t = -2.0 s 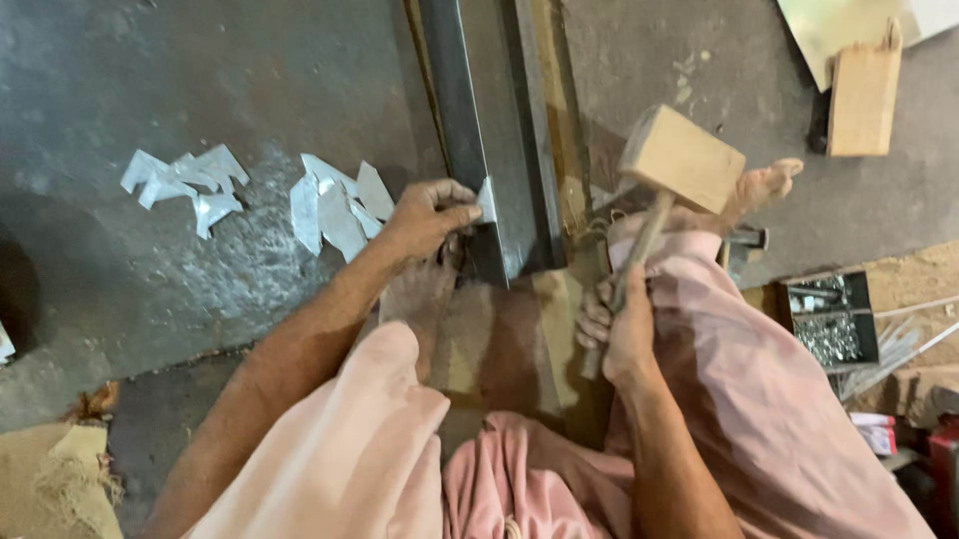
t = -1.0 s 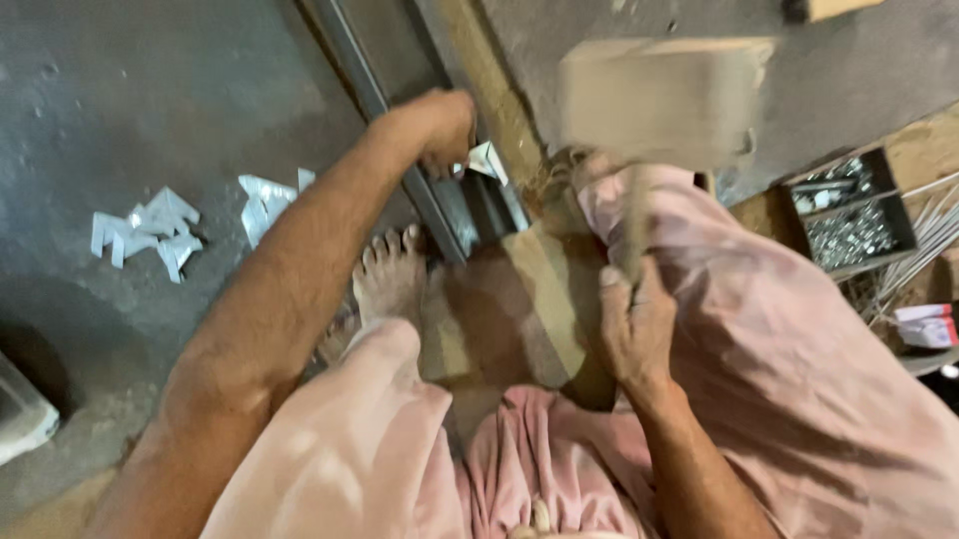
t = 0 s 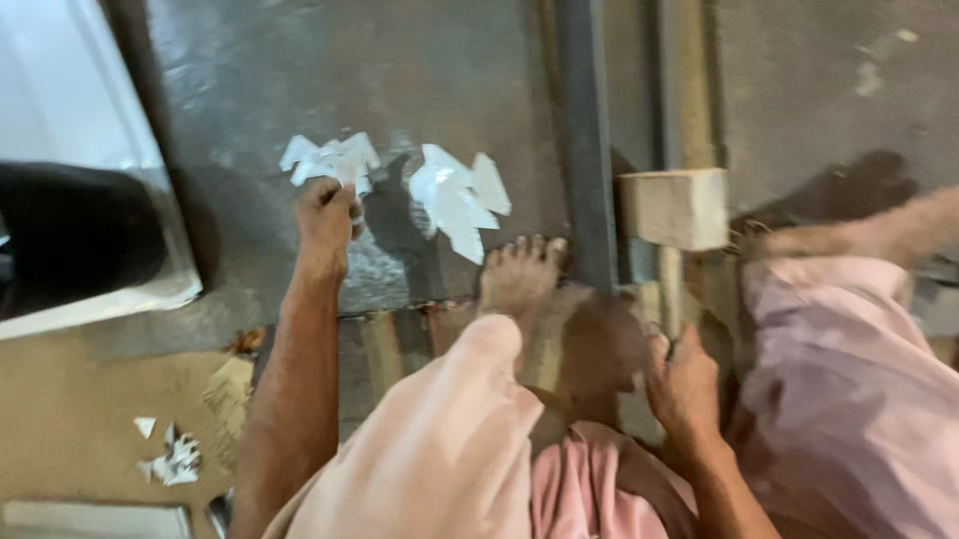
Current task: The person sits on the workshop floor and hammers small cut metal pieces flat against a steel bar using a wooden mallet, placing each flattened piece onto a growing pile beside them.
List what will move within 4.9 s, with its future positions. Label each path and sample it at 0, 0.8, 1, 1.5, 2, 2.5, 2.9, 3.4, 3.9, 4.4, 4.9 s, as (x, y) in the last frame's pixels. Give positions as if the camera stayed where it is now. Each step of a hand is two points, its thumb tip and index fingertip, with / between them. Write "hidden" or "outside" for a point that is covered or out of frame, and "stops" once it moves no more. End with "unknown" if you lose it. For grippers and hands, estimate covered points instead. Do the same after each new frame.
wooden mallet: (674, 210) (690, 206) (692, 207) (689, 204) (689, 192) (847, 208) outside (711, 157) (860, 174) outside (666, 206)
small cut sheet-metal piece: hidden (415, 195) (410, 194) (502, 185) (590, 169) (590, 169) (590, 168) (584, 166) (585, 170) (583, 169) (589, 162)
left hand: (353, 184)/(358, 188) (423, 219)/(405, 177) (415, 218)/(400, 203) (489, 205)/(489, 166) (576, 160)/(574, 170) (576, 162)/(572, 173) (575, 161)/(570, 169) (573, 162)/(567, 173) (575, 162)/(573, 163) (578, 168)/(573, 163) (557, 151)/(570, 148)
right hand: (656, 330)/(669, 330) (660, 323)/(668, 332) (660, 321)/(667, 330) (661, 323)/(665, 327) (667, 323)/(666, 332) (682, 339)/(689, 334) (685, 339)/(692, 343) (694, 320)/(698, 320) (757, 325)/(731, 356) (790, 295)/(736, 314) (656, 325)/(647, 359)

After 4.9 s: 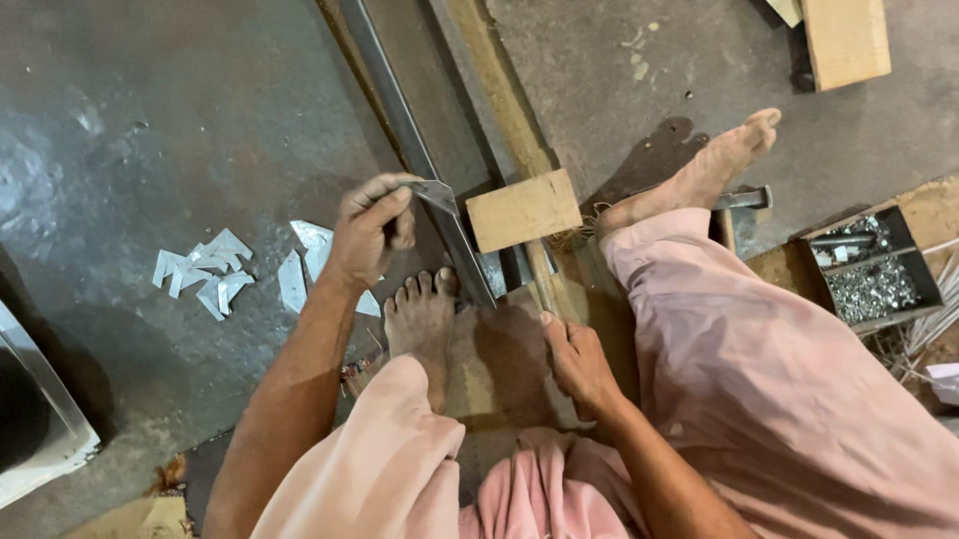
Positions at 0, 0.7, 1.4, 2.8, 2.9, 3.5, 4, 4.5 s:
wooden mallet: (523, 211) (613, 166) (548, 177) (746, 184) (545, 172) (762, 118) (653, 150) (580, 162)
small cut sheet-metal piece: (436, 195) (510, 194) (508, 208) (447, 222) (450, 219) (455, 218) (459, 218) (443, 235)
left hand: (404, 194)/(416, 187) (473, 203)/(478, 210) (481, 209)/(480, 211) (453, 223)/(465, 215) (453, 227)/(465, 220) (456, 225)/(462, 217) (459, 229)/(461, 230) (447, 256)/(435, 223)
right hand: (550, 317)/(556, 350) (576, 303)/(581, 301) (569, 311)/(578, 309) (626, 330)/(608, 330) (589, 307)/(584, 320) (638, 312)/(617, 336) (625, 275)/(601, 307) (594, 281)/(588, 321)

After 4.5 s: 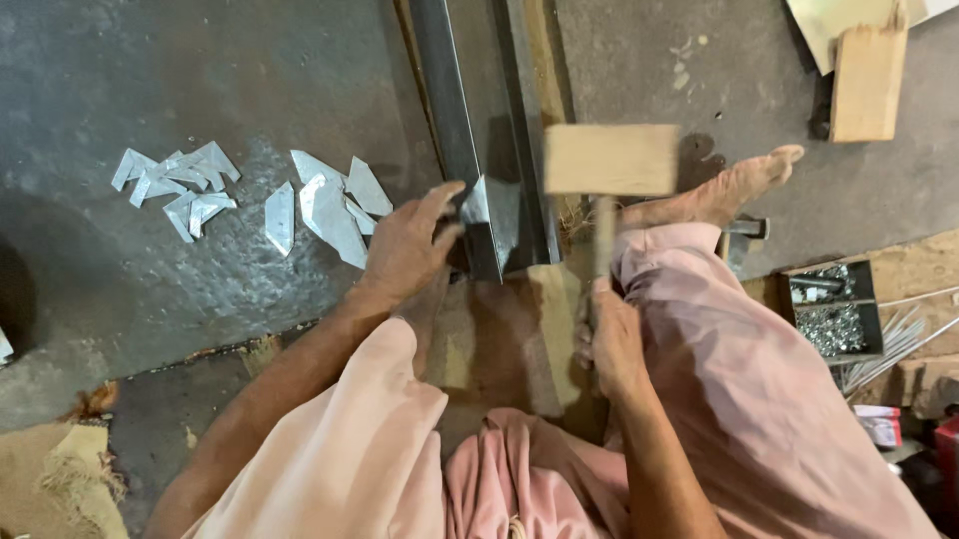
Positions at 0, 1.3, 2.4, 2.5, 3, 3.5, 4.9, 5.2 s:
wooden mallet: (611, 160) (599, 191) (529, 205) (528, 205) (533, 200) (542, 197) (551, 160) (834, 218)
small cut sheet-metal piece: (475, 204) (529, 198) hidden hidden hidden (230, 199) stops
small cut sheet-metal piece: hidden hidden hidden hidden (345, 146) (455, 160) (458, 162) (462, 165)
left hand: (461, 226)/(456, 189) (509, 191)/(509, 194) (426, 254)/(409, 237) (453, 273)/(435, 254) (330, 176)/(332, 149) (443, 160)/(447, 159) (451, 160)/(454, 165) (451, 162)/(453, 166)
right hand: (599, 280)/(583, 317) (590, 321)/(593, 324) (539, 326)/(555, 330) (540, 326)/(555, 332) (542, 319)/(554, 311) (544, 315)/(552, 321) (577, 292)/(575, 288) (650, 297)/(615, 310)

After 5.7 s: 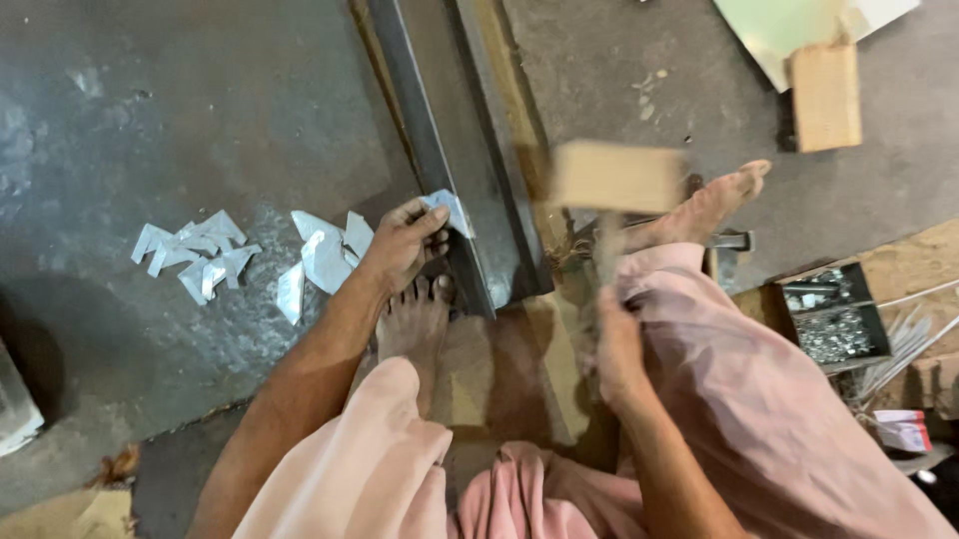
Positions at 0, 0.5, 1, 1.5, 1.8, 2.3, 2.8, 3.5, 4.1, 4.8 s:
wooden mallet: (617, 178) (591, 209) (639, 191) (577, 181) (568, 191) (573, 190) (653, 170) (535, 235) (763, 173) (660, 215)
small cut sheet-metal piece: (448, 210) (456, 195) (506, 204) (500, 208) (504, 211) (447, 182) (470, 232) (468, 235) (472, 234) (474, 227)
left hand: (441, 213)/(441, 215) (440, 184)/(455, 192) (487, 203)/(484, 192) (473, 202)/(477, 195) (488, 214)/(483, 197) (440, 214)/(442, 187) (458, 241)/(466, 227) (460, 244)/(467, 231) (462, 246)/(461, 241) (440, 244)/(452, 218)
right hand: (600, 291)/(581, 326) (583, 323)/(572, 350) (577, 320)/(578, 319) (568, 317)/(573, 315) (563, 323)/(568, 325) (566, 325)/(571, 328) (622, 326)/(614, 337) (585, 356)/(588, 361) (647, 304)/(611, 330) (633, 358)/(621, 388)

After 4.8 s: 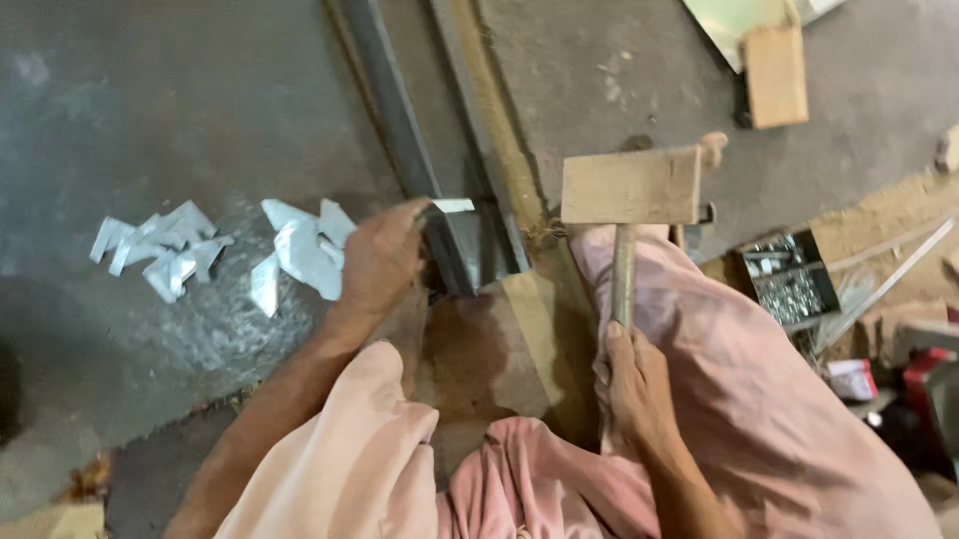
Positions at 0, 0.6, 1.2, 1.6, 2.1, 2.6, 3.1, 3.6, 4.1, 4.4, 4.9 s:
wooden mallet: (631, 187) (548, 205) (546, 210) (513, 223) (514, 217) (508, 220) (512, 215) (708, 165) (728, 191) (779, 156) (504, 175)
small cut sheet-metal piece: (451, 205) (480, 214) (490, 217) (186, 181) (174, 262) hidden hidden hidden hidden hidden hidden
small cut sheet-metal piece: (265, 283) (265, 283) (265, 283) (265, 283) (269, 276) (365, 237) (418, 189) stops
left hand: (417, 225)/(429, 198) (459, 217)/(456, 213) (467, 221)/(470, 210) (190, 204)/(191, 207) (280, 288)/(258, 266) (345, 240)/(344, 222) (424, 193)/(426, 187) (420, 184)/(427, 187) (420, 185)/(427, 185) (420, 186)/(426, 189) (418, 188)/(419, 198)
right hand: (612, 327)/(602, 358) (580, 320)/(582, 334) (575, 320)/(578, 328) (540, 325)/(542, 335) (527, 322)/(537, 339) (528, 327)/(533, 327) (533, 325)/(539, 334) (604, 323)/(588, 331) (575, 301)/(557, 317) (619, 297)/(591, 311) (561, 278)/(549, 309)

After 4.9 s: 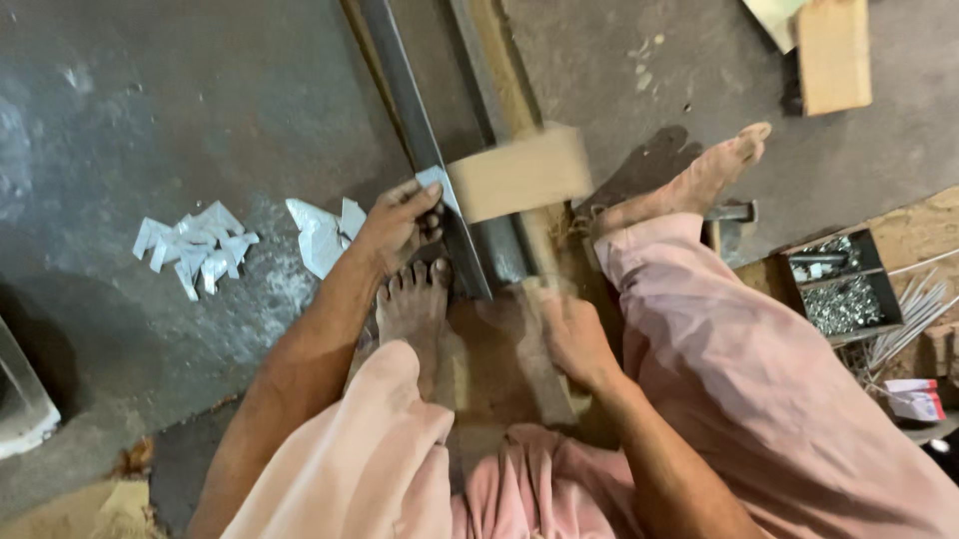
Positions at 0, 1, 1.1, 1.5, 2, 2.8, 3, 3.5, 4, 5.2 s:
wooden mallet: (521, 174) (718, 194) (618, 167) (557, 167) (654, 185) (672, 150) (676, 171) (548, 197) (714, 140) (572, 189)
small cut sheet-metal piece: (439, 187) (507, 190) (505, 192) (500, 194) (519, 202) (455, 213) (456, 213) (457, 215) (464, 213) (504, 206)
left hand: (434, 187)/(436, 197) (485, 184)/(483, 172) (478, 187)/(476, 173) (474, 183)/(471, 174) (489, 194)/(514, 183) (456, 224)/(462, 209) (457, 222)/(463, 211) (456, 224)/(459, 212) (458, 227)/(456, 222) (487, 204)/(483, 212)
right hand: (580, 281)/(568, 313) (607, 306)/(603, 311) (569, 302)/(573, 306) (564, 309)/(569, 309) (589, 313)/(592, 314) (620, 308)/(611, 319) (590, 315)/(582, 317) (578, 319)/(580, 331) (631, 273)/(602, 307) (592, 321)/(598, 333)

